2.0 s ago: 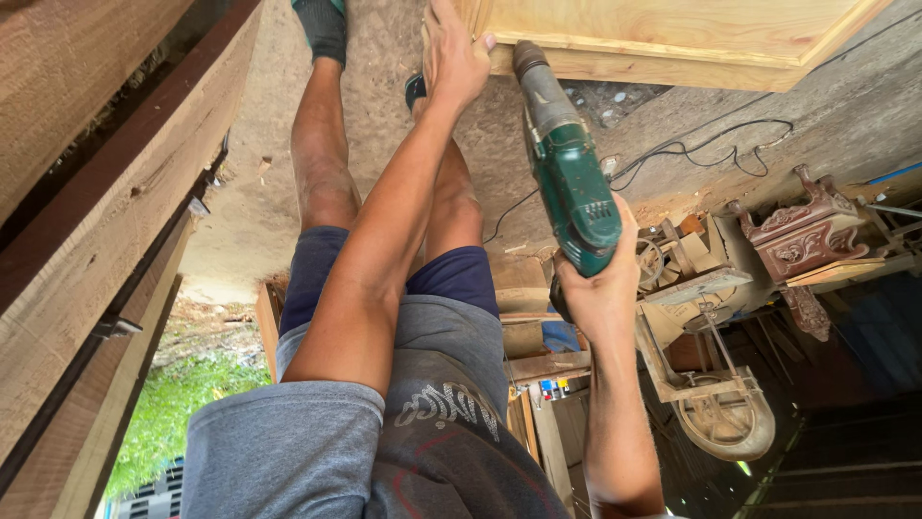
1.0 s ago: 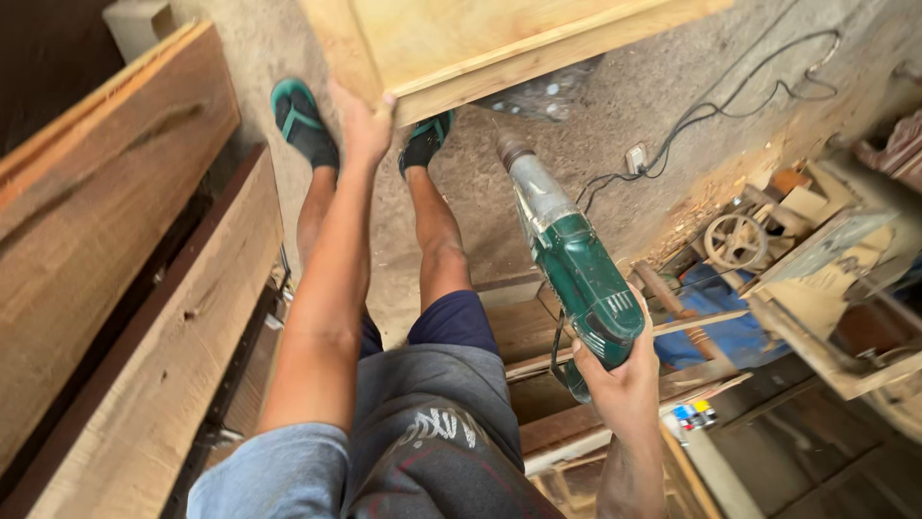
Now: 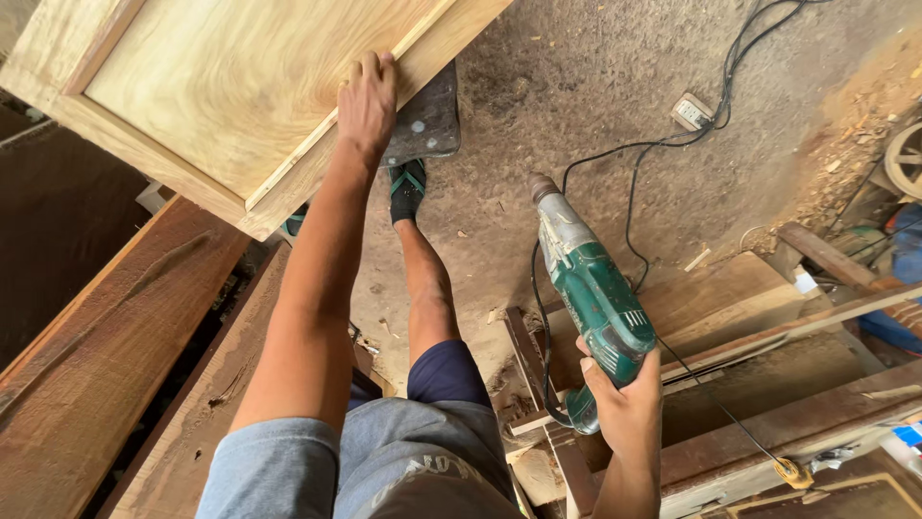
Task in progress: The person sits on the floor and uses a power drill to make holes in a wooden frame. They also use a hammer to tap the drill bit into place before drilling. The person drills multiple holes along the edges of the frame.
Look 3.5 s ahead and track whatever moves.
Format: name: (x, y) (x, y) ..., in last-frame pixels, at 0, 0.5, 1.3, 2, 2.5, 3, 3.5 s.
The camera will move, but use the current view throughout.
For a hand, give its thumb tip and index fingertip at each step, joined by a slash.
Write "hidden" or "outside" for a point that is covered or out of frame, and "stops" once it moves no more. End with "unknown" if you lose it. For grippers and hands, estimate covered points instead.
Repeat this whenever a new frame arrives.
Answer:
green and silver corded power drill: (589, 283) (595, 284) (574, 303) (589, 299) (528, 318) (548, 294) (539, 276)
pale wooden framed door panel: (245, 65) (245, 65) (339, 52) (397, 111) (397, 111) (397, 111) (395, 125)
left hand: (375, 71)/(382, 51) (127, 131)/(100, 118) (260, 164)/(270, 165) (443, 188)/(451, 217) (517, 283)/(533, 288) (460, 238)/(457, 223) (405, 169)/(424, 136)
right hand: (590, 356)/(615, 325) (586, 353)/(613, 326) (576, 371)/(600, 343) (584, 372)/(614, 338) (527, 395)/(576, 339) (543, 372)/(571, 336) (540, 360)/(565, 325)

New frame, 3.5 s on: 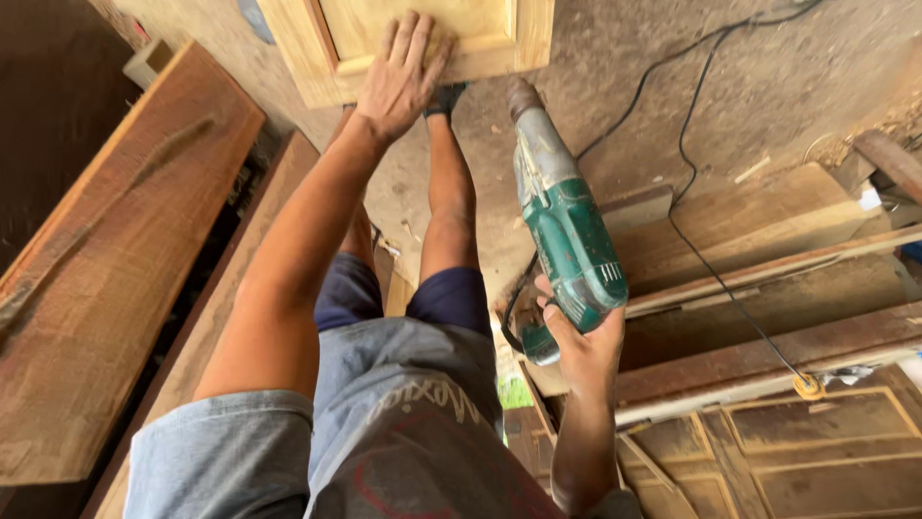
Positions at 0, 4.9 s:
green and silver corded power drill: (562, 219) (501, 153)
right hand: (551, 309)/(583, 274) (506, 242)/(541, 184)

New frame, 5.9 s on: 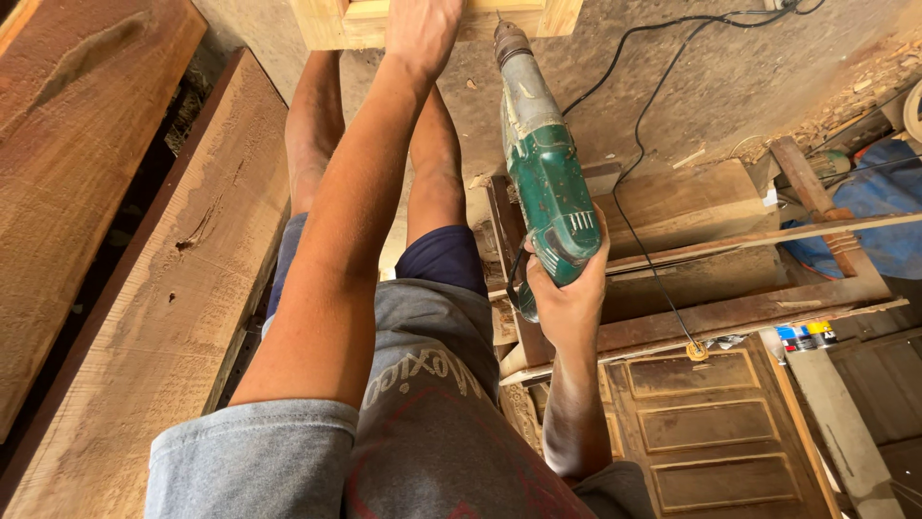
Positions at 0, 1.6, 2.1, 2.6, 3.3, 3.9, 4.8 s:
green and silver corded power drill: (543, 161) (556, 168) (548, 159) (541, 155) (535, 149) stops
pale wooden framed door panel: (439, 14) outside outside outside outside stops
left hand: (441, 7)/(448, 1) outside outside outside (459, 9)/outside stops
right hand: (533, 255)/(583, 204) (535, 262)/(594, 213) (536, 255)/(596, 205) (529, 250)/(587, 196) (527, 245)/(585, 188) (527, 239)/(582, 181) (533, 247)/(591, 190)

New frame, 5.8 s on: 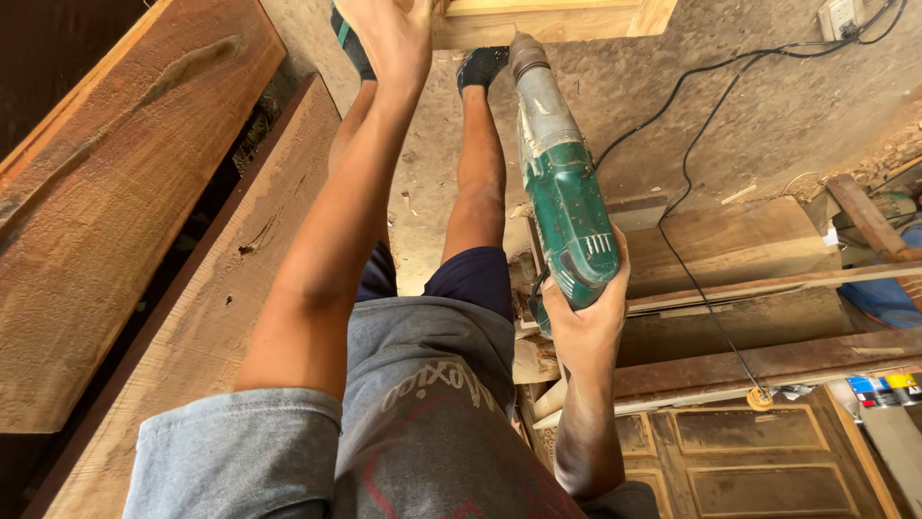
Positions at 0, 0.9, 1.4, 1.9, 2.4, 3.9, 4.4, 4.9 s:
green and silver corded power drill: (562, 180) (535, 154) (531, 142) (516, 130) (500, 108) (489, 109) (591, 205) (647, 247)
pale wooden framed door panel: (526, 14) (508, 5) outside outside outside outside hidden hidden
left hand: outside (457, 10)/outside (458, 11)/(417, 1) (450, 6)/(417, 3) (448, 8)/(417, 8) (452, 13)/outside unknown
right hand: (551, 279)/(607, 227) (531, 253)/(582, 198) (529, 245)/(580, 187) (520, 235)/(572, 166) (513, 209)/(555, 136) (511, 218)/(546, 139) (576, 293)/(624, 258) (626, 302)/(665, 277)

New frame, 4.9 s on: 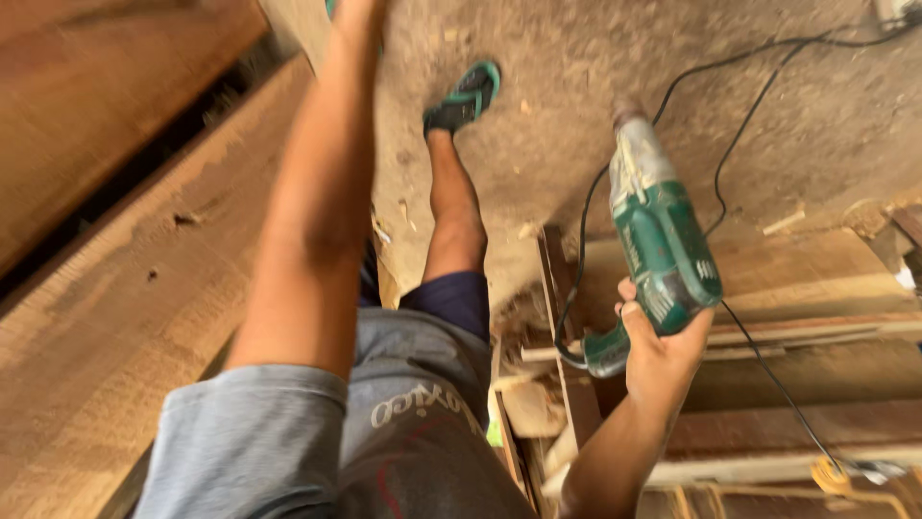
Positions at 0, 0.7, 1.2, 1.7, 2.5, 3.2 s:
green and silver corded power drill: (655, 223) (703, 170) (734, 129) (747, 50) (790, 112) (760, 76)
right hand: (627, 297)/(680, 265) (670, 229)/(710, 211) (689, 215)/(738, 192) (670, 191)/(789, 139) (718, 211)/(801, 166) (701, 196)/(761, 151)

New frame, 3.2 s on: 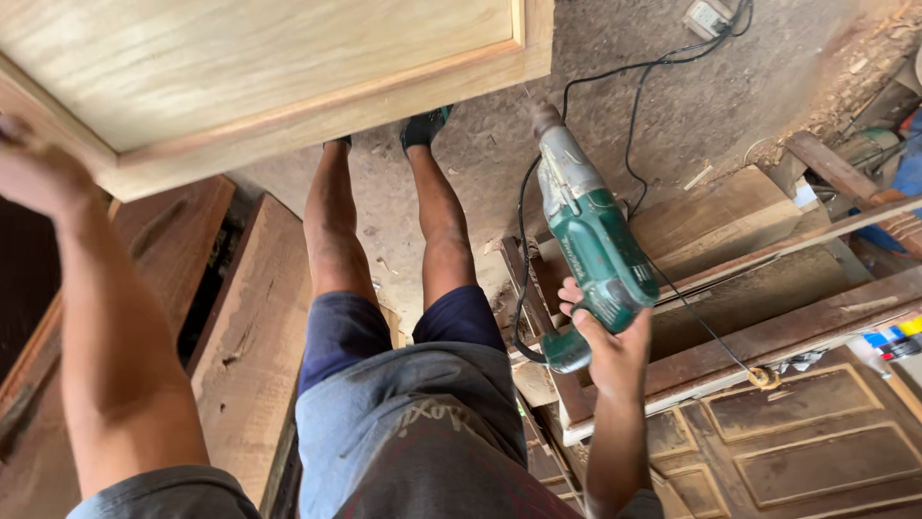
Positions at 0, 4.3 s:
green and silver corded power drill: (591, 231) (522, 146)
pale wooden framed door panel: (267, 58) (251, 122)
left hand: (15, 119)/(18, 110) (440, 71)/(443, 64)
right hand: (577, 311)/(604, 274) (544, 231)/(572, 171)

